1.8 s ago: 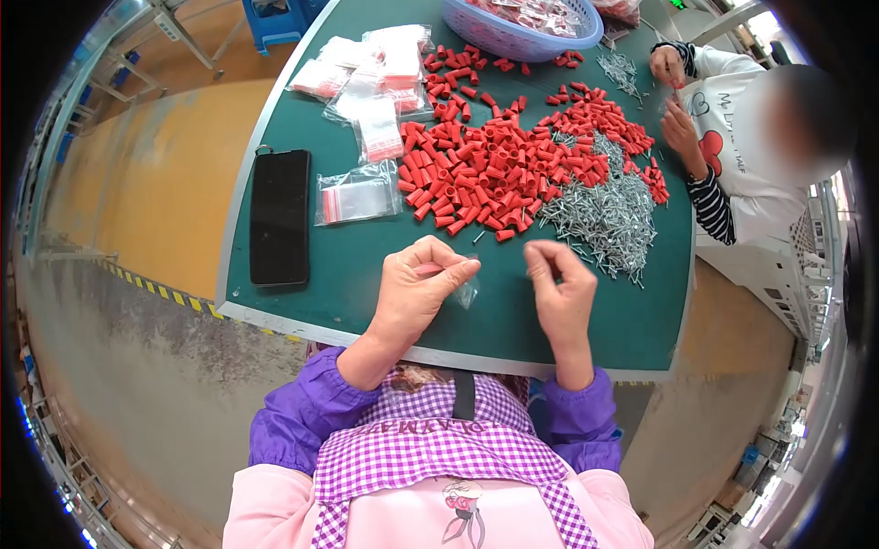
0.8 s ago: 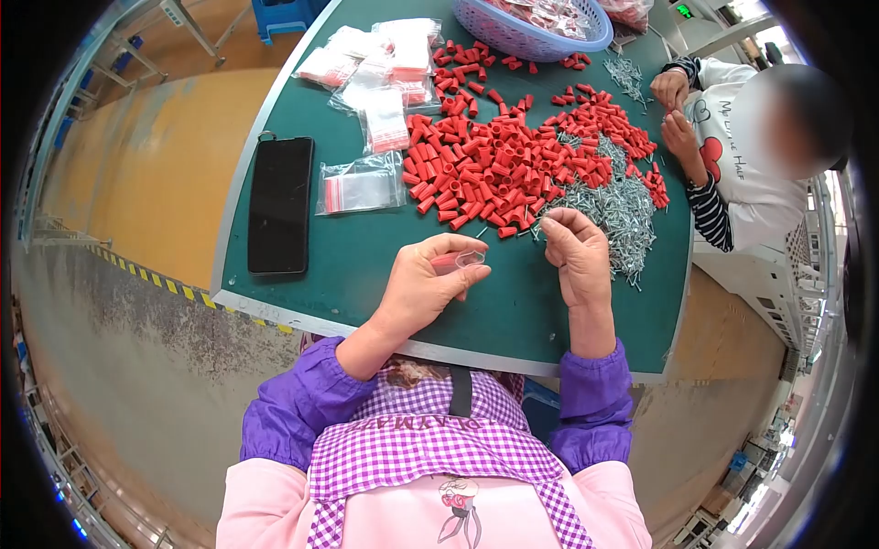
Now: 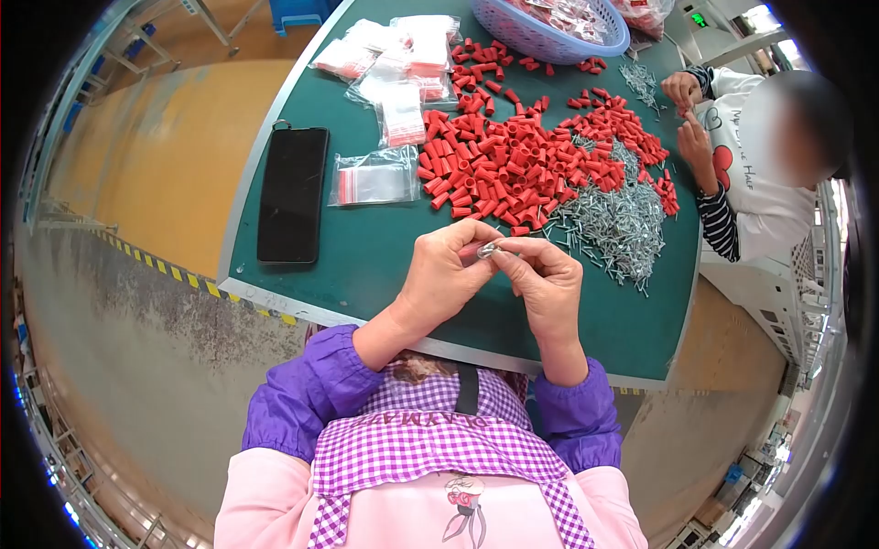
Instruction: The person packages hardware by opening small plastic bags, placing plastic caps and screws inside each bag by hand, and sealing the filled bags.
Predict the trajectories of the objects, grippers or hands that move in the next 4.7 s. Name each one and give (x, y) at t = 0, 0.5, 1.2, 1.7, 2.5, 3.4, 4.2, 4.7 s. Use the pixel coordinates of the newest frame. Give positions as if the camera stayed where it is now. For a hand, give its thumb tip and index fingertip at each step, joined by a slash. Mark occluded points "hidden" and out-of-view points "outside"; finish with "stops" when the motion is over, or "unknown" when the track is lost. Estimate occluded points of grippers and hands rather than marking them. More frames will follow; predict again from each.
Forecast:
small bunch of empty red-striped zip bags: (467, 253) (468, 253) (451, 255) (451, 254) hidden (458, 258) (447, 247) (445, 255)
red plastic cap: hidden hidden hidden (513, 216) (481, 250) hidden (486, 263) (488, 262)
left hand: (500, 252)/(498, 238) (505, 255)/(500, 238) (493, 259)/(482, 246) (487, 253)/(477, 241) (488, 253)/(481, 238) (494, 261)/(491, 254) (483, 251)/(482, 223) (483, 249)/(482, 249)
right hand: (501, 253)/(499, 244) (518, 246)/(515, 239) (508, 239)/(516, 217) (518, 229)/(525, 221) (493, 255)/(496, 249) (509, 250)/(505, 246) (507, 253)/(504, 250) (503, 242)/(507, 249)

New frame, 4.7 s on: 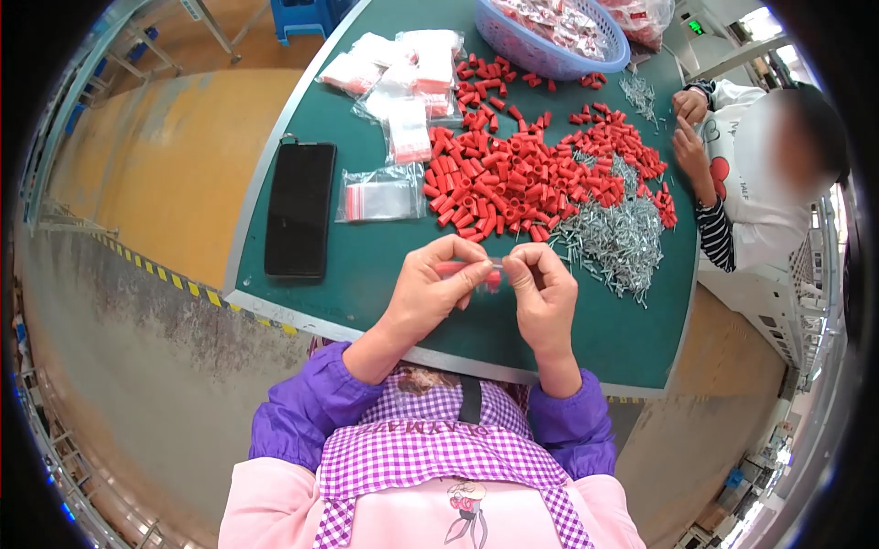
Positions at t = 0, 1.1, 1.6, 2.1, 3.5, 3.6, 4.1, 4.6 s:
small clear zip bag: hidden (458, 262) (482, 281) (494, 297) (501, 295) (501, 297) (504, 294) (498, 283)
small bunch of empty red-striped zip bags: (452, 272) (450, 275) (448, 304) (460, 286) (469, 286) (467, 284) (475, 288) (477, 282)
pinch of silver screws: hidden hidden hidden hidden hidden (566, 258) (529, 272) (506, 276)
left hand: (488, 267)/(487, 266) (442, 213)/(467, 206) (479, 247)/(490, 242) (497, 281)/(500, 283) (505, 287)/(502, 280) (502, 285)/(504, 276) (511, 287)/(497, 282) (508, 287)/(506, 267)
right hand: (507, 260)/(511, 266) (466, 249)/(464, 247) (490, 260)/(484, 266) (562, 268)/(561, 268) (575, 265)/(580, 265) (570, 265)/(573, 262) (528, 277)/(531, 269) (512, 282)/(514, 274)

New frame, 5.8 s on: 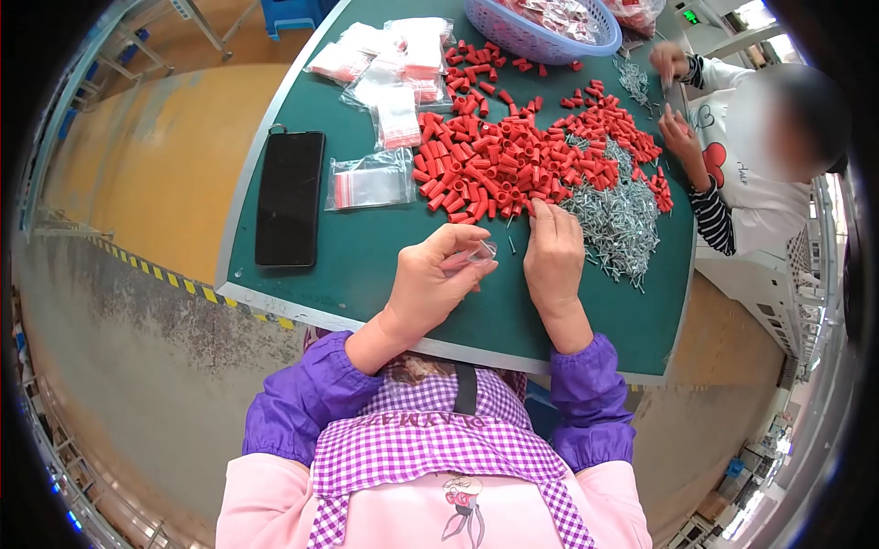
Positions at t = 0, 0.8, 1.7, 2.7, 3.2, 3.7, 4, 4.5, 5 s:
small clear zip bag: (482, 253) (476, 254) hidden (501, 266) (500, 258) (498, 265) (622, 184) (522, 199) (504, 223)
small bunch of empty red-striped zip bags: (457, 259) (455, 257) hidden (460, 252) (452, 254) (452, 255) (448, 266) (458, 224) (450, 232)
red plastic cap: (532, 209) (484, 249) hidden (510, 272) (506, 273) (503, 274) (621, 195) (523, 196) hidden
left hand: (488, 264)/(485, 235) (487, 257)/(481, 233) (483, 266)/(480, 234) (497, 253)/(496, 239) (495, 251)/(490, 248) (491, 254)/(489, 251) (456, 208)/(468, 209) (511, 238)/(495, 184) (500, 224)/(496, 209)
right hand: (536, 223)/(539, 203) (511, 269)/(500, 233) (479, 268)/(482, 255) (512, 253)/(512, 254) (510, 253)/(510, 254) (509, 252)/(510, 254) (641, 188)/(633, 193) (551, 196)/(545, 201) (517, 215)/(515, 218)

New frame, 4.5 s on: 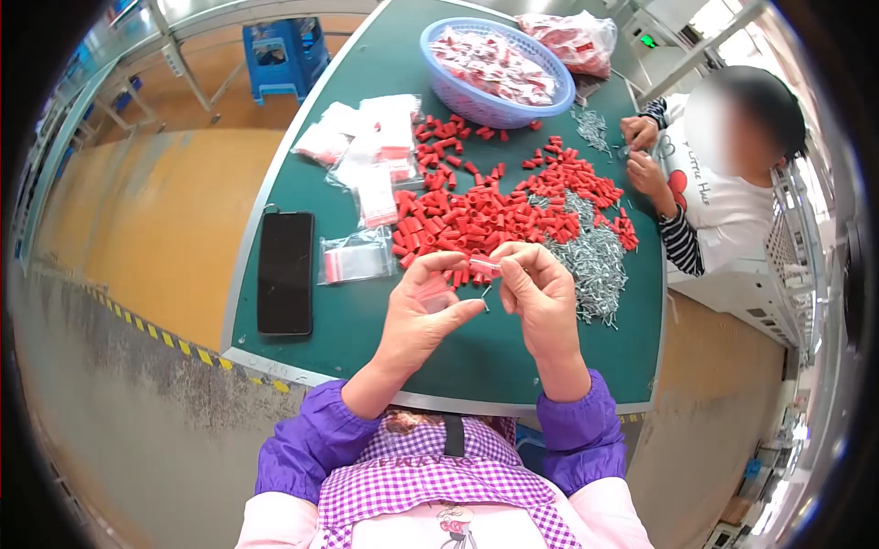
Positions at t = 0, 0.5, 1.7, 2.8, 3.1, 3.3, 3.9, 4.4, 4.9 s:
small clear zip bag: (483, 268) (471, 289) hidden hidden hidden hidden hidden hidden hidden
small clear zip bag: hidden hidden (445, 284) (452, 325) (460, 332) (452, 323) (458, 314) (445, 323) (423, 318)
small bunch of empty red-striped zip bags: (433, 294) (426, 301) (432, 309) (423, 326) (427, 335) (430, 331) (438, 319) (427, 328) (403, 324)
pinch of silver screws: hidden hidden hidden hidden hidden (500, 281) (485, 295) hidden hidden
left hand: (477, 301)/(461, 256) (467, 290)/(463, 277) (403, 261)/(427, 253) (461, 316)/(455, 318) (463, 329)/(462, 324) (456, 323)/(447, 323) (469, 320)/(466, 306) (458, 330)/(452, 316) (437, 320)/(432, 309)
right hand: (507, 262)/(503, 267) (481, 281)/(480, 283) (459, 279)/(455, 275) (525, 297)/(519, 284) (515, 286)/(518, 280) (504, 287)/(507, 281) (489, 298)/(489, 293) (476, 300)/(478, 288) (441, 300)/(432, 279)

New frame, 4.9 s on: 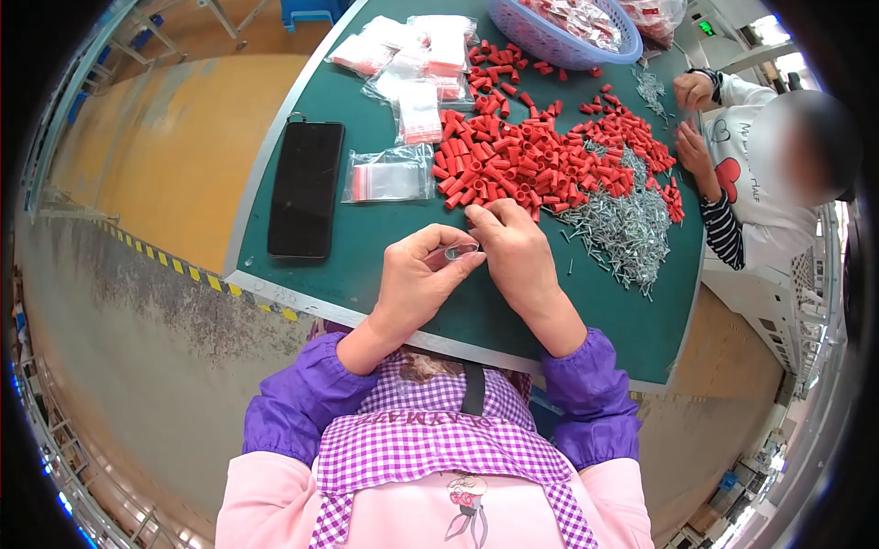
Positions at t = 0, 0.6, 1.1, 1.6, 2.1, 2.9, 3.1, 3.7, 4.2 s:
small clear zip bag: (461, 253) (472, 242) (472, 243) (489, 261) (499, 260) (499, 255) (494, 255) hidden hidden
small bunch of empty red-striped zip bags: (437, 257) hidden hidden (459, 251) stops
red plastic cap: (489, 229) (489, 234) (477, 239) (485, 274) (503, 274) (496, 264) (494, 262) hidden hidden
left hand: (477, 257)/(472, 243) (484, 247)/(479, 232) (489, 246)/(486, 229) (492, 248)/(501, 222) (496, 247)/(496, 226) (495, 243)/(492, 239) (487, 242)/(487, 236) (439, 186)/(457, 176) (453, 190)/(476, 182)
right hand: (482, 235)/(475, 209) (502, 239)/(495, 224) (483, 248)/(488, 240) (516, 236)/(507, 239) (516, 253)/(512, 249) (508, 248)/(508, 245) (505, 241)/(505, 243) (471, 223)/(481, 234) (490, 219)/(493, 214)

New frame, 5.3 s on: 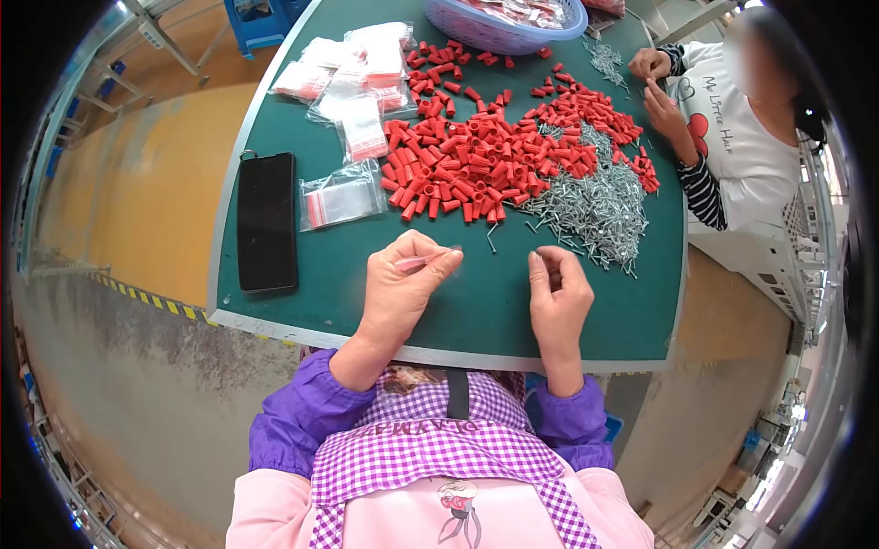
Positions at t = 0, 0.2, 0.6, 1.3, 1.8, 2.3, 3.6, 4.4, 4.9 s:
small clear zip bag: (446, 262) (453, 260) (444, 263) (456, 265) (452, 264) (447, 260) (442, 250) (456, 251) (463, 254)
small bunch of empty red-striped zip bags: (415, 264) (416, 265) (414, 267) (431, 269) (433, 266) (427, 263) (427, 257) (425, 256) (415, 255)
pinch of silver screws: hidden hidden hidden (494, 241) (463, 258) hidden hidden hidden hidden
red plastic cap: hidden hidden hidden hidden (491, 217) (491, 217) (451, 256) (459, 259) (463, 261)
left hand: (457, 256)/(453, 255) (461, 256)/(458, 257) (454, 260)/(451, 260) (473, 274)/(461, 261) (470, 268)/(461, 256) (468, 271)/(457, 250) (463, 260)/(453, 237) (457, 251)/(460, 243) (452, 250)/(451, 239)
right hand: (535, 256)/(542, 254) (538, 259)/(544, 253) (534, 235)/(538, 229) (500, 243)/(504, 240) (471, 264)/(470, 253) (494, 229)/(500, 213) (474, 255)/(471, 243) (489, 232)/(484, 232) (478, 247)/(473, 245)

